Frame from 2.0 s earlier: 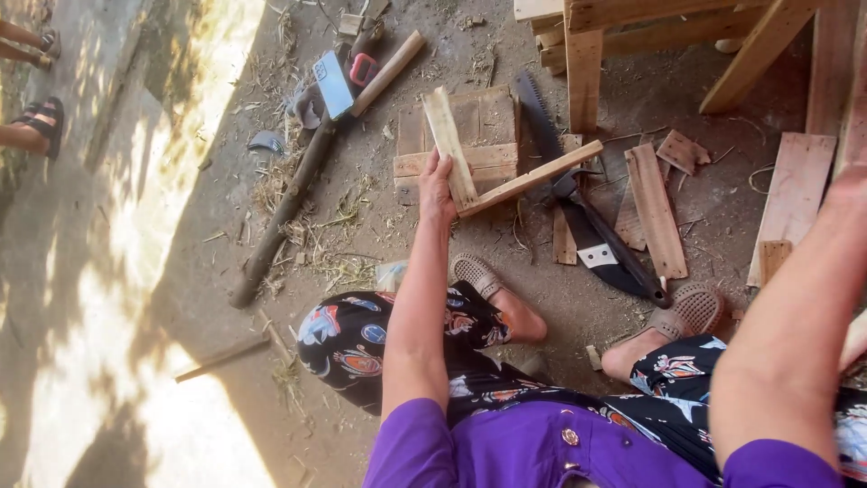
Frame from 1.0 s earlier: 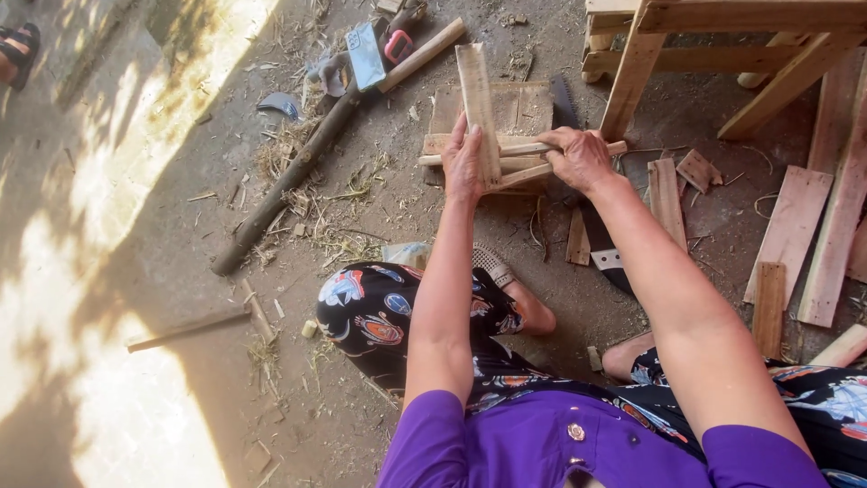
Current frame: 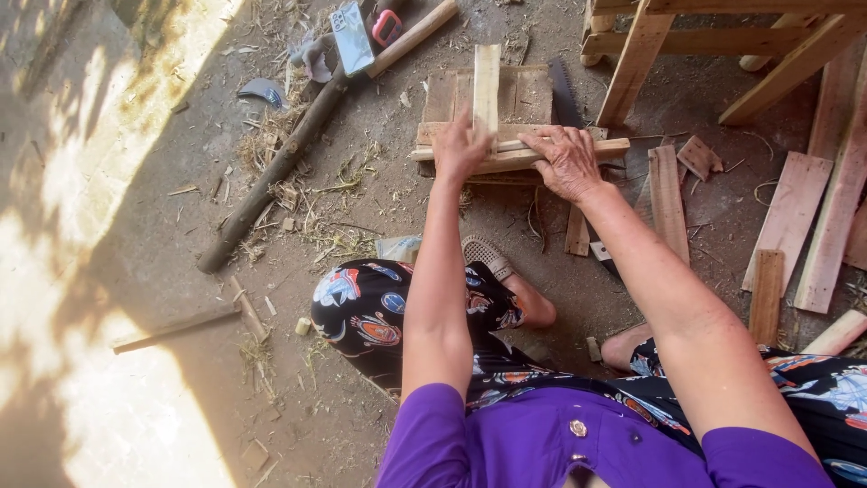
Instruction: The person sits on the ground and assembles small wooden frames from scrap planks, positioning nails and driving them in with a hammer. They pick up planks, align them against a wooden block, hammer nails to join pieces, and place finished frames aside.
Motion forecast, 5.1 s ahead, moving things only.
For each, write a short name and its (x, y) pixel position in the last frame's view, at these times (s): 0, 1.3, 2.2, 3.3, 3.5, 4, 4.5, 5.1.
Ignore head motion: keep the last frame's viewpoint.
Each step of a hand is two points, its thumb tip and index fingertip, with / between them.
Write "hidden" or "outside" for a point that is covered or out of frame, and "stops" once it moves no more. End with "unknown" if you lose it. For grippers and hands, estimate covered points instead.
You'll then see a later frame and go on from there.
L-shaped wooden frame: (515, 157) (511, 149) (523, 144) (520, 144) (506, 149) (542, 144) stops
black-handled claw hammer: hidden hidden hidden (592, 194) (572, 189) (529, 160) (527, 149) (535, 163)
left hand: (493, 141)/(470, 112) (481, 167)/(470, 138) (483, 165)/(468, 145) (489, 164)/(473, 141) (489, 164)/(474, 147) (490, 167)/(478, 145) stops
right hand: (534, 165)/(524, 139) (533, 164)/(520, 131) (660, 241)/(685, 231) (581, 229)/(600, 211) (564, 231)/(579, 217) (527, 191)/(533, 169) (527, 182)/(531, 167) (533, 164)/(528, 169)

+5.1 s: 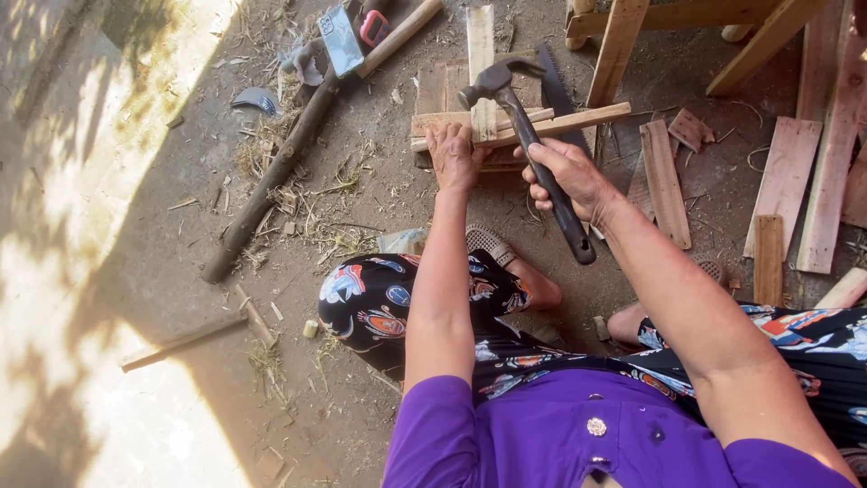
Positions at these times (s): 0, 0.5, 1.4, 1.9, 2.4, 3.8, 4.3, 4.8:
short wooden plank: (488, 130) (475, 131) (464, 137) (466, 138) (470, 132) (472, 134) stops
black-handled claw hammer: (531, 145) (512, 154) (518, 148) (512, 157) (526, 146) (523, 158) stops
right hand: (529, 146)/(525, 151) (512, 142)/(499, 162) (517, 125)/(510, 145) (515, 149)/(514, 169) (528, 129)/(520, 154) (536, 195)/(539, 152) (544, 184)/(534, 143) (541, 187)/(533, 146)

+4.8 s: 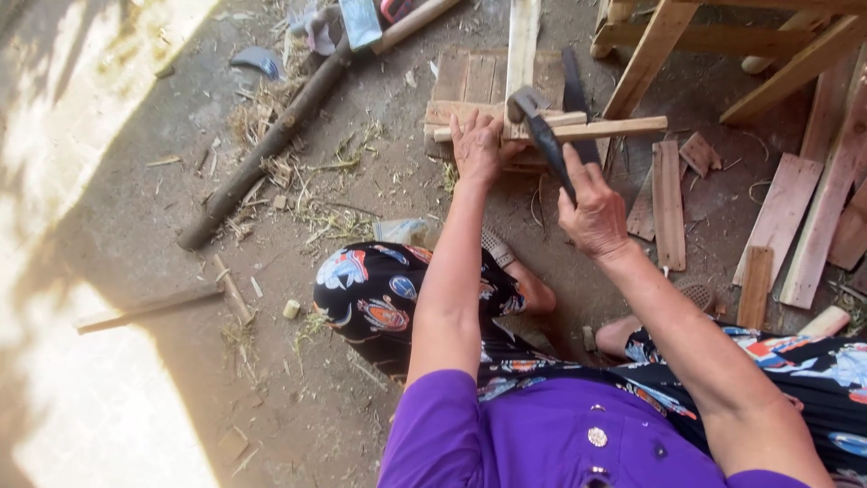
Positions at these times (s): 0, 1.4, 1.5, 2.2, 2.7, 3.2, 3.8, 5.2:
L-shaped wooden frame: (569, 131) (559, 132) (566, 119) (555, 124) (556, 128) (571, 127) (643, 80) (830, 68)
short wooden plank: (509, 126) (508, 128) (511, 116) (537, 115) (516, 136) stops
black-handled claw hammer: (553, 152) (548, 163) (565, 146) (633, 208) (621, 226) (641, 239) stops
left hand: (520, 146)/(504, 118) (518, 143)/(501, 113) (518, 142)/(500, 112) (519, 139)/(497, 110) (529, 139)/(508, 100) (544, 135)/(537, 118) (600, 190)/(618, 177) (757, 170)/(795, 146)
right hand: (563, 183)/(562, 140) (559, 194)/(558, 149) (563, 191)/(570, 144) (609, 229)/(625, 214) (599, 227)/(618, 215) (594, 194)/(603, 176) (617, 152)/(636, 127) (797, 124)/(803, 108)

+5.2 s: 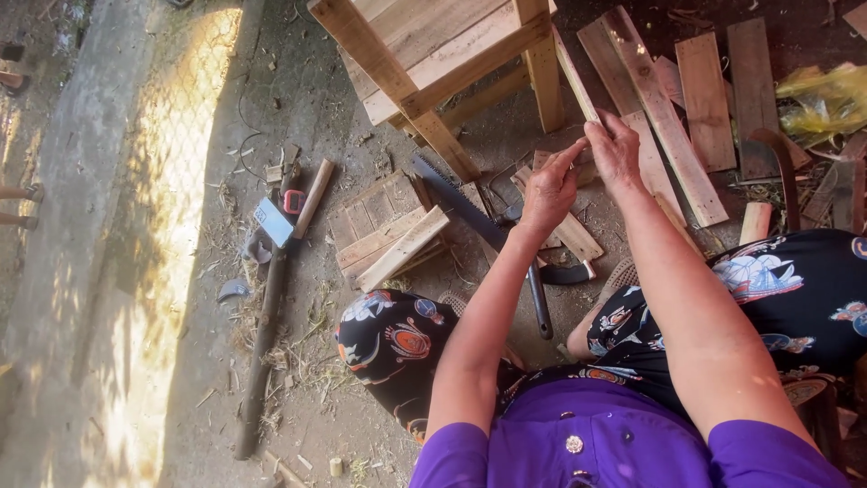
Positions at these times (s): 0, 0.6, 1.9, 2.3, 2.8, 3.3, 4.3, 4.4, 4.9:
L-shaped wooden frame: (576, 81) (580, 87) (581, 86) (585, 92) (586, 91) (581, 92) (584, 96) stops
short wooden plank: (402, 248) (402, 248) (402, 248) (417, 239) (420, 233) (349, 165) (480, 202) (481, 203) (483, 210)
left hand: (576, 170)/(584, 142) (584, 172)/(589, 146) (383, 264)/(365, 238) (393, 266)/(374, 242) (402, 272)/(393, 255) (389, 195)/(385, 178) (494, 218)/(489, 202) (495, 218)/(491, 202) (499, 226)/(496, 208)

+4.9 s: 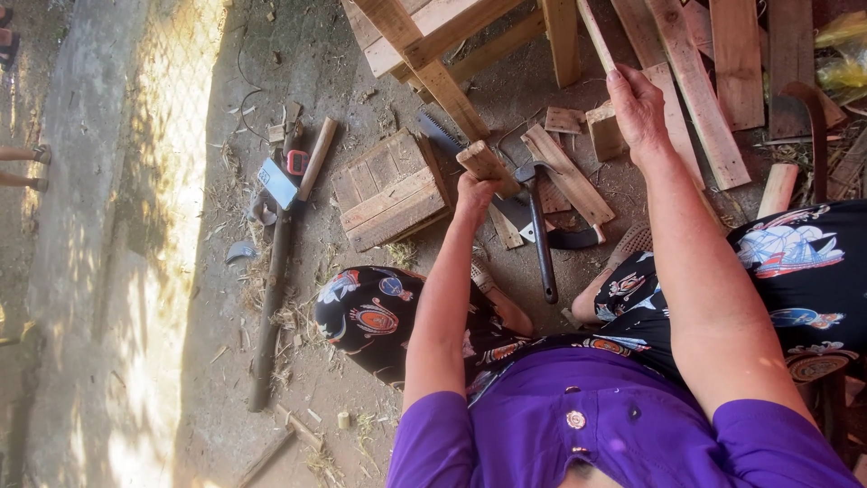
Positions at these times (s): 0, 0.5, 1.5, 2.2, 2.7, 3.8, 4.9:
L-shaped wooden frame: (597, 38) (603, 44) (604, 32) (615, 89) (632, 182) (615, 188) (615, 188)
short wooden plank: (488, 168) (481, 182) (468, 186) (389, 190) (335, 184) (419, 193) (410, 184)
black-handled claw hammer: (539, 228) (539, 228) (539, 228) (539, 228) (539, 228) (487, 201) (451, 188)
left hand: (505, 184)/(502, 167) (501, 188)/(494, 180) (408, 182)/(415, 177) (338, 193)/(348, 196) (317, 201)/(307, 189) (416, 240)/(395, 226) (413, 212)/(391, 196)
right hand: (611, 77)/(608, 66) (613, 77)/(611, 67) (611, 77)/(610, 68) (598, 122)/(621, 94) (542, 196)/(558, 187) (485, 213)/(481, 206) (449, 199)/(453, 195)

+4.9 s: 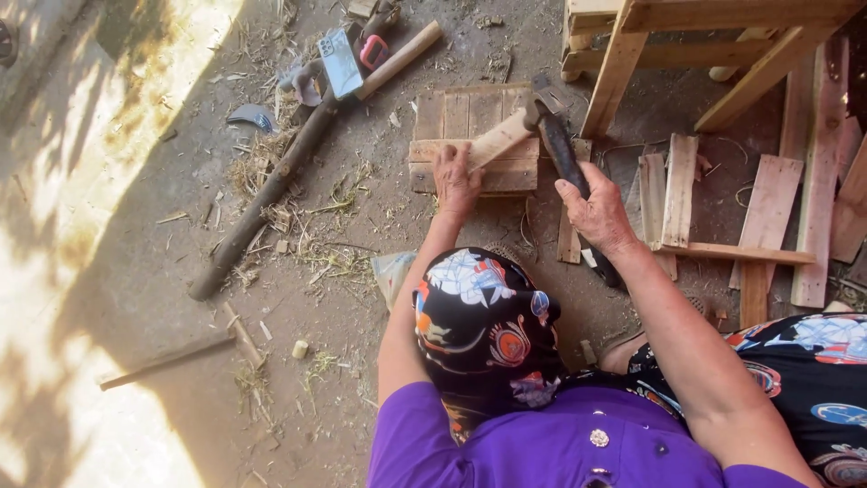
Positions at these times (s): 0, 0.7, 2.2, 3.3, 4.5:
short wooden plank: (496, 141) (534, 136) (541, 147) (541, 148) (539, 137)
black-handled claw hammer: (568, 169) (584, 156) (565, 168) (572, 173) (594, 166)
left hand: (485, 171)/(473, 143) (507, 168)/(498, 140) (511, 172)/(511, 140) (511, 169)/(509, 135) (506, 168)/(499, 135)
right hand: (562, 180)/(564, 178) (575, 176)/(580, 161) (562, 191)/(568, 156) (563, 188)/(572, 160) (577, 184)/(587, 169)

